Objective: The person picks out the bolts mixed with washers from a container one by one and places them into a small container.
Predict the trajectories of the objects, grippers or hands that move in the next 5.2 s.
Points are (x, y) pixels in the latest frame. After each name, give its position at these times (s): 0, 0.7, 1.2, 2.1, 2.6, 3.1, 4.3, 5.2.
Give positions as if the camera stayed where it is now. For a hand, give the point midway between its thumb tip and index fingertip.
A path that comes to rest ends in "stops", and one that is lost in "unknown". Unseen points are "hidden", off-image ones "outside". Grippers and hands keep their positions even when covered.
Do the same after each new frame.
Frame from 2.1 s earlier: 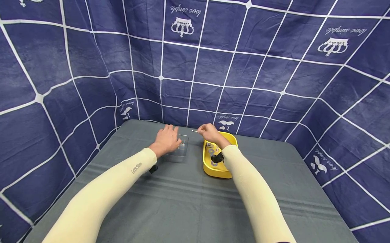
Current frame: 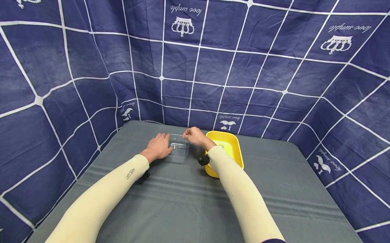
silver bolt: (181, 136) (182, 148) stops
left hand: (167, 141) (166, 141) (171, 139) (186, 138) (191, 139) (196, 140) (207, 145) (207, 145)
right hand: (180, 137) (184, 137) (191, 136) (203, 135) (208, 136) (215, 138) (220, 140) (214, 143)

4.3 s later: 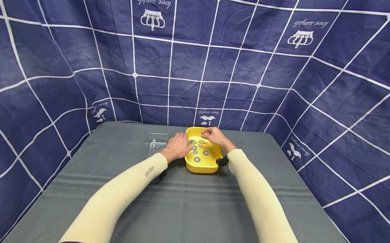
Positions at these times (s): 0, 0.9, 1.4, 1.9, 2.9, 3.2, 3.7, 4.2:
right hand: (199, 136) (194, 139) (193, 142) (191, 145) (191, 145) (191, 145) (192, 146) (195, 144)

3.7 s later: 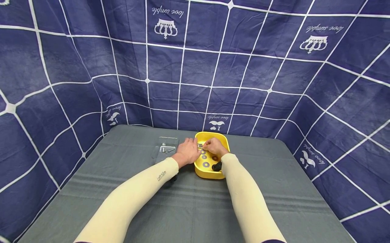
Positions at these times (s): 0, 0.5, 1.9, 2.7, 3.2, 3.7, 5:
silver bolt: (201, 148) (203, 147) (197, 138) (189, 137) (184, 136) (179, 137) (170, 138)
left hand: (195, 147) (196, 146) (188, 143) (177, 141) (171, 140) (165, 141) (154, 144)
right hand: (202, 150) (204, 149) (199, 139) (191, 138) (186, 138) (181, 138) (170, 140)

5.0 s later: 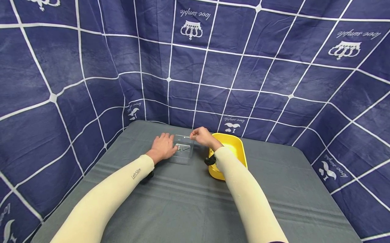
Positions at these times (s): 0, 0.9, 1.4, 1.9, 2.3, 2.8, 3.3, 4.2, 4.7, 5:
silver bolt: (187, 137) (180, 152) (180, 152) (180, 152) hidden hidden hidden hidden hidden hidden
left hand: (171, 142) (171, 142) (171, 142) (174, 141) (182, 141) (188, 141) (194, 140) (203, 142) (210, 143) (212, 145)
right hand: (188, 139) (185, 139) (189, 138) (195, 138) (199, 138) (206, 138) (213, 139) (226, 142) (229, 144) (230, 144)

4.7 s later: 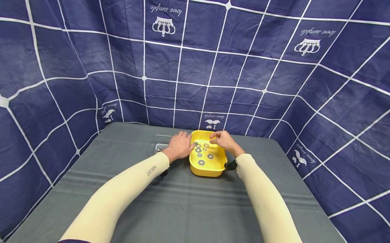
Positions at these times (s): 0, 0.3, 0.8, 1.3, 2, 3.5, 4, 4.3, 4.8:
right hand: (208, 141) (209, 141) (207, 141) (202, 141) (198, 143) (195, 145) stops

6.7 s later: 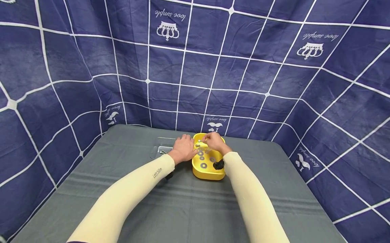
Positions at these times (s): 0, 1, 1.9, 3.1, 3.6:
silver bolt: (200, 141) (191, 137) (177, 136) (167, 138) (164, 142)
left hand: (191, 147) (179, 141) (162, 140) (154, 144) (154, 144)
right hand: (201, 142) (191, 138) (177, 138) (166, 139) (164, 142)

